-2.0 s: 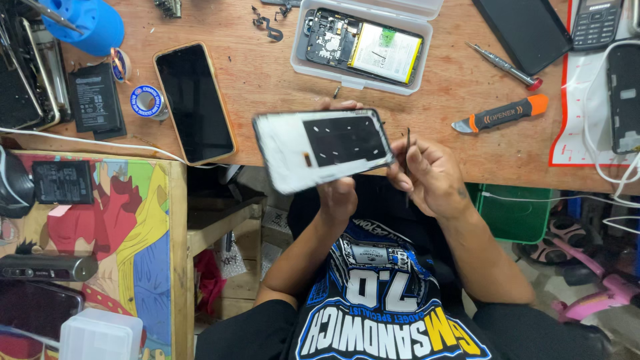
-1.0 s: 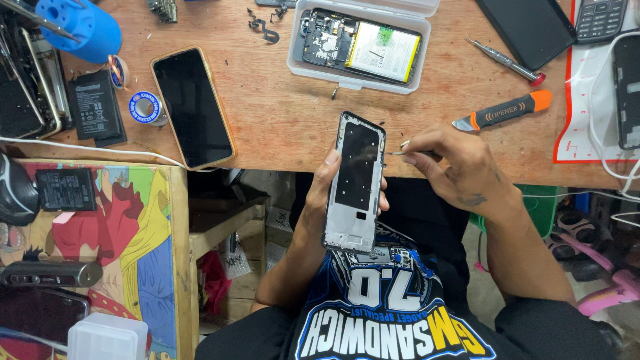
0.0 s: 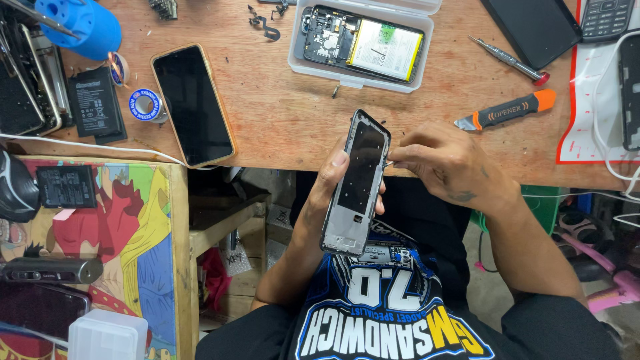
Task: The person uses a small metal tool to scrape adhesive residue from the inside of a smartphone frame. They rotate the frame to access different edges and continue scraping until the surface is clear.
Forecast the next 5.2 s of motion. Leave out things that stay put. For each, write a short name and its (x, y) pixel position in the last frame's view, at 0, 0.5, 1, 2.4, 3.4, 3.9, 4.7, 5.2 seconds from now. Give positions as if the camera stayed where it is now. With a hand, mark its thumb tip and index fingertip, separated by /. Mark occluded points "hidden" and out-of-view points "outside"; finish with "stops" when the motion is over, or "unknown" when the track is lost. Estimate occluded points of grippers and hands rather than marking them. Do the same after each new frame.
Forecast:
smartphone frame: (356, 183) (357, 184) (353, 185) (353, 190) (334, 186) (339, 164) (346, 193) (330, 189)
metal tweezers: (402, 162) (408, 161) (433, 143) (410, 146) (435, 135) (432, 130) (420, 133) (416, 138)
left hand: (340, 153)/(372, 143) (337, 154)/(372, 142) (334, 156)/(370, 140) (325, 165)/(375, 168) (304, 160)/(350, 158) (308, 146)/(347, 137) (324, 173)/(359, 140) (318, 148)/(370, 147)
right hand: (405, 166)/(392, 156) (406, 168)/(404, 158) (409, 154)/(410, 134) (396, 154)/(396, 155) (412, 146)/(416, 132) (412, 133)/(403, 109) (406, 144)/(397, 133) (409, 156)/(396, 152)

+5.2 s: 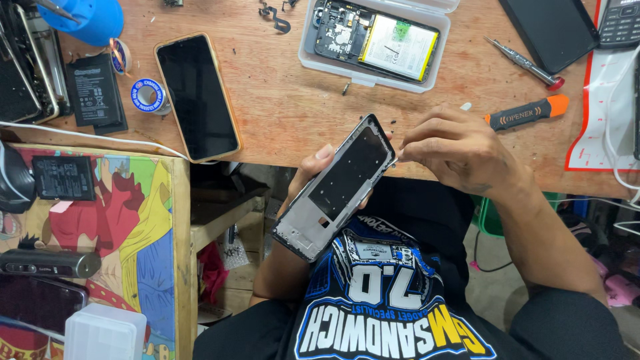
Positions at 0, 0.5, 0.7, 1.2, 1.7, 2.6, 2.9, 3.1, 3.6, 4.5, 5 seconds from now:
smartphone frame: (335, 188) (338, 186) (340, 185) (339, 182) (338, 182) (329, 175) (337, 175) (340, 175) (362, 174) (393, 163) (343, 168)
metal tweezers: (425, 139) (425, 150) (427, 151) (419, 156) (424, 154) (409, 167) (413, 168) (414, 171) outside (528, 110) (447, 140)
left hand: (325, 146)/(377, 146) (329, 144)/(375, 154) (331, 147)/(373, 158) (331, 145)/(366, 151) (330, 146)/(374, 144) (316, 141)/(351, 147) (324, 142)/(361, 148) (324, 141)/(365, 150) (354, 138)/(392, 149) (386, 128)/(422, 133) (326, 130)/(374, 132)
right hand: (417, 157)/(404, 153) (414, 169)/(408, 156) (414, 169)/(404, 158) (411, 169)/(406, 159) (416, 158)/(417, 148) (399, 166)/(393, 159) (393, 170)/(397, 167) (401, 170)/(398, 168) outside outside (444, 144)/(433, 129)

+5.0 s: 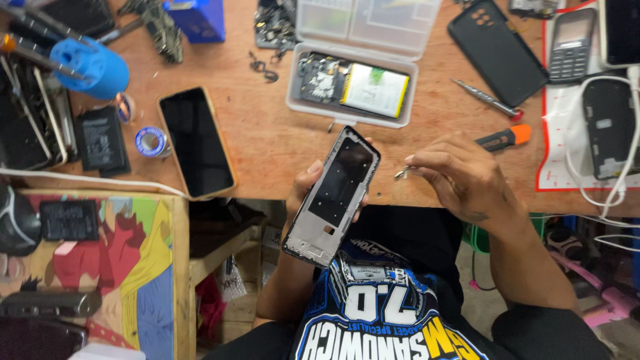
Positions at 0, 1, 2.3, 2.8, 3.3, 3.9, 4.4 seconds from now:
smartphone frame: (332, 196) (335, 214) (334, 206) (333, 202) (333, 202) (338, 200) (339, 198)
metal tweezers: (425, 167) (407, 165) (402, 171) (408, 171) (417, 158) (418, 161) (413, 164)
left hand: (315, 162)/(360, 161) (330, 188)/(360, 197) (332, 168)/(368, 177) (324, 167)/(358, 163) (325, 167)/(355, 165) (339, 160)/(363, 178) (339, 161)/(372, 167)
right hand: (424, 170)/(411, 158) (414, 174)/(391, 170) (401, 186)/(393, 171) (394, 185)/(392, 172) (399, 176)/(394, 168) (405, 181)/(394, 176) (405, 182)/(393, 173)

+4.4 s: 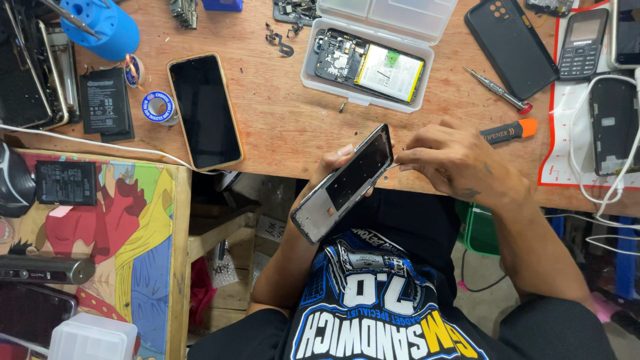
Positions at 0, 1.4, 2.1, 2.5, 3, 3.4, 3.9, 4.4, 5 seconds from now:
smartphone frame: (342, 184) (348, 190) (345, 189) (343, 182) (349, 161) (369, 171) (362, 183) (346, 156) (331, 141)
metal tweezers: (420, 153) (423, 154) (414, 162) (414, 155) (424, 138) (411, 157) (392, 125) (400, 149) (411, 159)
left hand: (346, 147)/(377, 155) (356, 156)/(388, 158) (355, 154)/(381, 164) (358, 154)/(380, 147) (332, 136)/(378, 131) (351, 159)/(356, 108) (341, 166)/(363, 120) (315, 145)/(337, 104) (303, 135)/(329, 105)
right hand: (410, 171)/(399, 161) (412, 166)/(400, 162) (406, 175)/(401, 160) (403, 166)/(402, 152) (413, 141)/(415, 129) (394, 156)/(396, 137) (378, 122)/(379, 131) (372, 162)/(377, 146) (390, 156)/(388, 165)

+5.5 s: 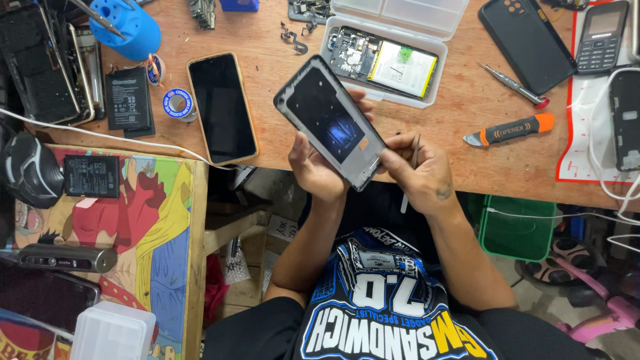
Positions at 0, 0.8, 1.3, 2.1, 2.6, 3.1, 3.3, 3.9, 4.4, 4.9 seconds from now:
smartphone frame: (331, 123) (313, 107) (321, 116) (372, 138) (354, 144) (318, 144) (308, 144) (305, 144) (304, 142) (313, 142)
metal tweezers: (411, 172) (417, 168) (424, 177) (437, 167) (436, 163) (466, 130) (449, 153) (428, 136) (459, 120) (493, 103)
left hand: (296, 135)/(332, 82) (273, 108)/(314, 63) (286, 112)/(322, 72) (368, 160)/(342, 112) (344, 149)/(345, 131) (304, 153)/(301, 134) (294, 153)/(287, 131) (291, 151)/(286, 129) (290, 150)/(286, 129) (300, 146)/(301, 129)
right hand: (386, 155)/(385, 146) (380, 168)/(392, 121) (379, 183)/(390, 145) (403, 165)/(400, 153) (410, 168)/(414, 138) (450, 127)/(446, 121) (430, 148)/(427, 139) (373, 151)/(360, 114) (427, 166)/(401, 138) (429, 164)/(445, 133)

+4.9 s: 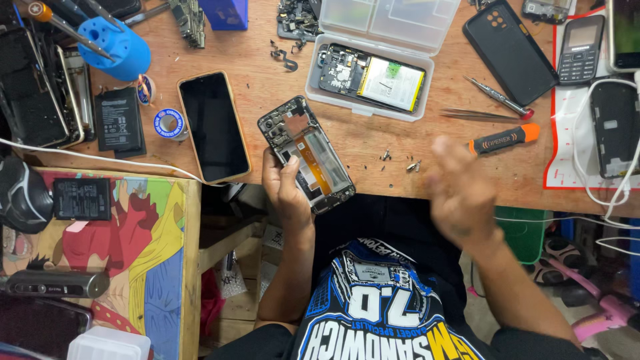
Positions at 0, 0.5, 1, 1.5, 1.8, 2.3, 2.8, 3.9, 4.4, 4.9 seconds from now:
smartphone frame: (306, 155) (261, 166) (252, 169) (257, 169) (257, 163) (320, 162) (362, 140) (363, 139) (360, 138) (365, 137)
left hand: (293, 159)/(293, 142) (247, 180)/(232, 147) (240, 183)/(221, 149) (244, 184)/(227, 151) (245, 179)/(233, 147) (308, 160)/(310, 144) (362, 142)/(361, 125) (376, 140)/(369, 145) (370, 141)/(365, 148) (377, 140)/(371, 147)
right hand: (421, 173)/(435, 143) (313, 220)/(304, 188) (374, 178)/(375, 163) (328, 196)/(363, 140) (327, 183)/(336, 152) (374, 138)/(362, 121) (379, 180)/(385, 133) (373, 186)/(379, 146) (376, 179)/(372, 163) (380, 178)/(377, 161)

